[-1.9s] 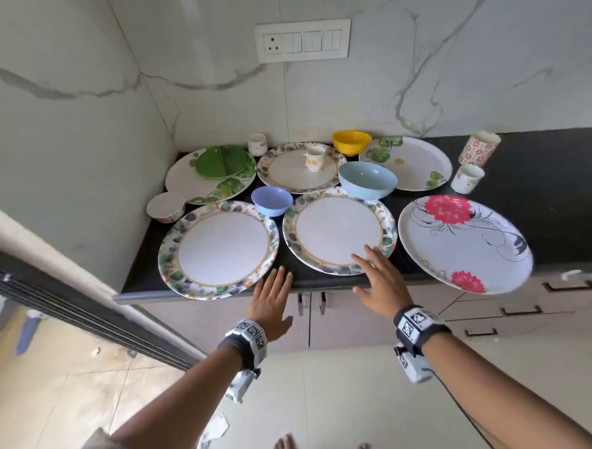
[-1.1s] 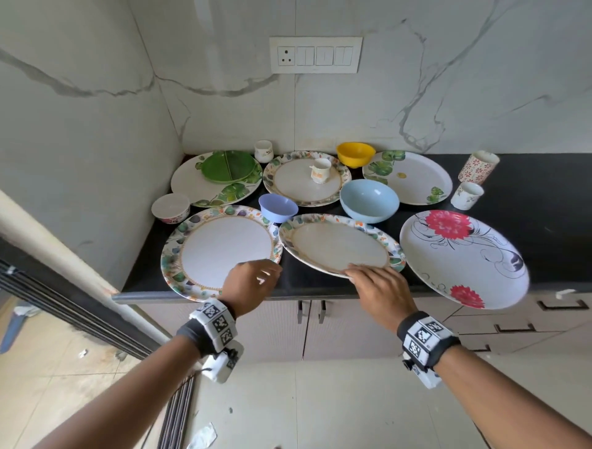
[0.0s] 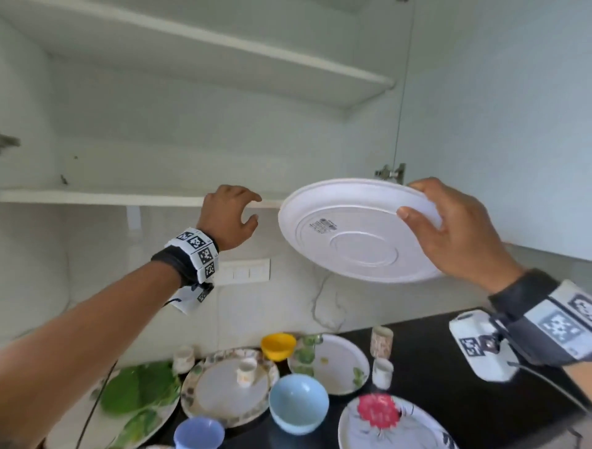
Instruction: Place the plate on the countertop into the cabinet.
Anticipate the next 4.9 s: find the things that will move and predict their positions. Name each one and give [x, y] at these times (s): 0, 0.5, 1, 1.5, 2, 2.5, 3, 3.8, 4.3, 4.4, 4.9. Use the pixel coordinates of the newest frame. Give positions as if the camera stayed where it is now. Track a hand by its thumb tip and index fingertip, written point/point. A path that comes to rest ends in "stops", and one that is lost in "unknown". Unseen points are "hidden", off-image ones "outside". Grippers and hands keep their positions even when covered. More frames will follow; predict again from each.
white plate with multicolored patterned rim: [363, 231] [355, 161] [322, 182] [321, 190] stops
white plate with red flowers: [396, 428] [396, 428] [396, 428] [396, 428] [396, 428] [396, 428] [396, 428] outside [404, 410] [415, 403] [401, 283]
left hand: [256, 218]/[257, 203] [293, 198]/[279, 197] [291, 202]/[279, 202] [290, 201]/[278, 204] [290, 202]/[278, 204] [290, 208]/[280, 190] [356, 429]/[353, 422] outside [333, 383]/[331, 378] [324, 337]/[325, 334] [294, 194]/[289, 188]
right hand: [404, 210]/[406, 193] [378, 148]/[373, 138] [341, 183]/[335, 178] [330, 196]/[325, 193] [327, 205]/[325, 184] [351, 266]/[345, 248] [387, 433]/[380, 404] outside [428, 420]/[429, 411] [425, 398]/[425, 389] [413, 272]/[410, 264]

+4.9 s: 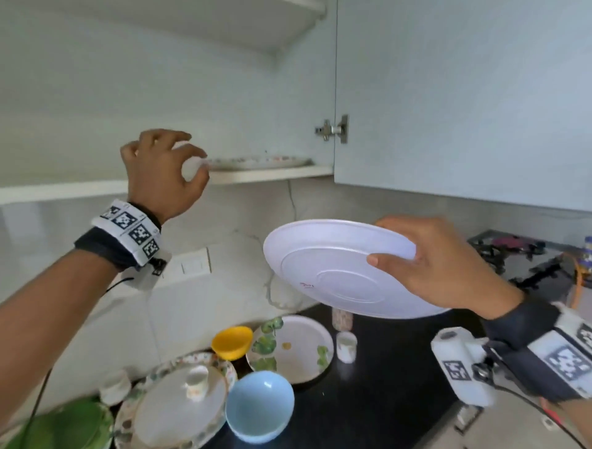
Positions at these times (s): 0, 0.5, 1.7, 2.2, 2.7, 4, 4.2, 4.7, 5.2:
white plate with red flowers: [356, 268] [284, 107] [244, 158] [253, 161] [265, 163] stops
left hand: [206, 166]/[200, 159] [191, 166]/[175, 180] [189, 168]/[176, 175] [189, 167]/[175, 175] [191, 169]/[180, 176] outside outside outside outside
right hand: [371, 256]/[367, 245] [310, 83]/[313, 76] [258, 161]/[254, 153] [247, 167]/[248, 160] [246, 196]/[246, 163] outside outside outside outside

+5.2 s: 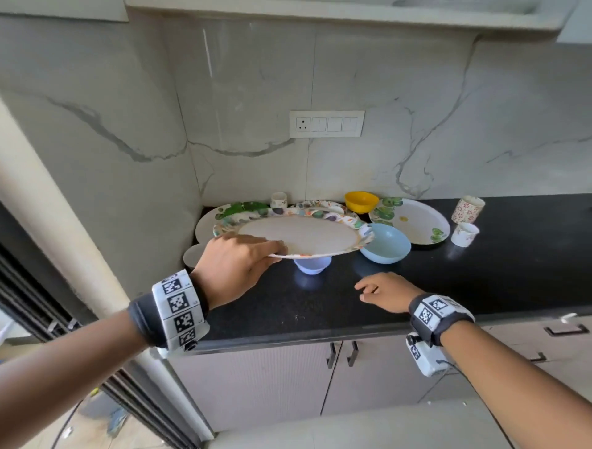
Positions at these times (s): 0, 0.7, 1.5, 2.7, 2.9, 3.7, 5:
white plate with multicolored patterned rim: [294, 232] outside outside outside stops
left hand: [274, 256]/[281, 250] outside outside [481, 28]/outside [465, 61]/[480, 35] [353, 244]/[348, 230] [348, 260]/[349, 238]
right hand: [359, 297]/[354, 289] [521, 105]/[513, 84] [520, 30]/[524, 10] [499, 45]/[519, 9] [491, 73]/[510, 30] [418, 239]/[415, 232] [420, 227]/[413, 220]

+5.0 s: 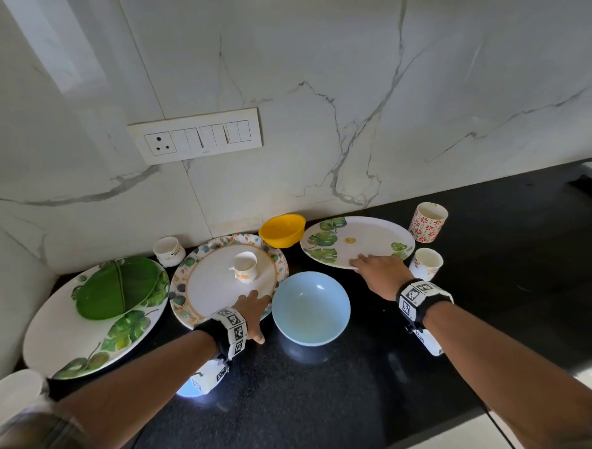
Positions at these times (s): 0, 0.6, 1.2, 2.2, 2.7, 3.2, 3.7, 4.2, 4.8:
white plate with green leaf print: [357, 242] [360, 250] [439, 187] hidden outside outside outside outside outside
left hand: [264, 342]/[268, 298] [264, 329]/[265, 302] [290, 157]/[285, 144] outside outside outside outside outside [160, 359]/[153, 310]
right hand: [362, 273]/[352, 261] [378, 256]/[371, 247] [472, 166]/[465, 143] unknown

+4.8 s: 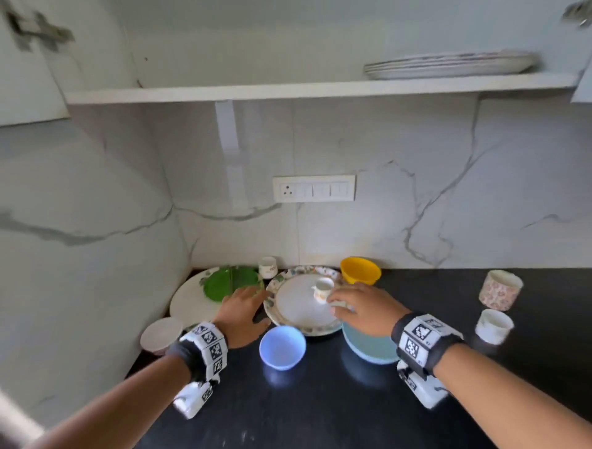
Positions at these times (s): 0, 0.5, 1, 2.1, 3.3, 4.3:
white plate with green leaf print: [205, 298] [205, 298] [211, 297] [205, 289] [199, 305] [340, 206]
left hand: [271, 319]/[271, 288] [216, 351]/[215, 325] [228, 336]/[229, 323] [222, 305]/[228, 305] [183, 323]/[200, 310] [290, 195]/[294, 181]
right hand: [332, 306]/[327, 297] [316, 364]/[322, 339] [316, 375]/[323, 351] [312, 379]/[324, 357] [311, 385]/[322, 361] [397, 308]/[388, 303]

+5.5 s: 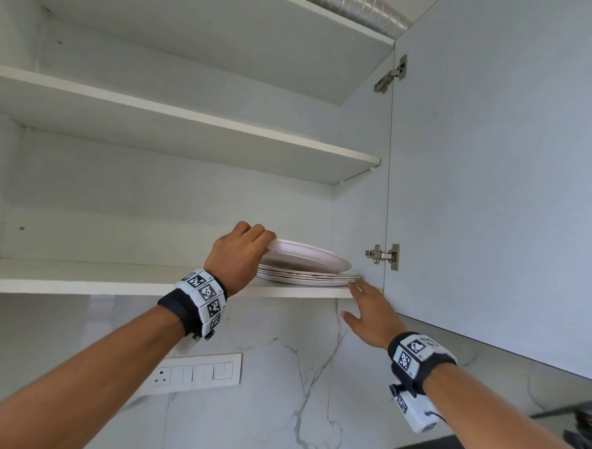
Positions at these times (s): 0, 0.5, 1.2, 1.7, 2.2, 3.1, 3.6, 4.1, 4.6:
white plate with green leaf print: [298, 256] [308, 268] [305, 268] [302, 272] hidden hidden hidden hidden hidden
left hand: [262, 251]/[267, 243] [270, 276]/[287, 263] [297, 288]/[292, 262] [280, 384]/[286, 361] outside outside outside outside outside
right hand: [342, 309]/[351, 279] [339, 311]/[349, 282] [336, 317]/[350, 284] [325, 410]/[324, 380] outside outside outside outside outside

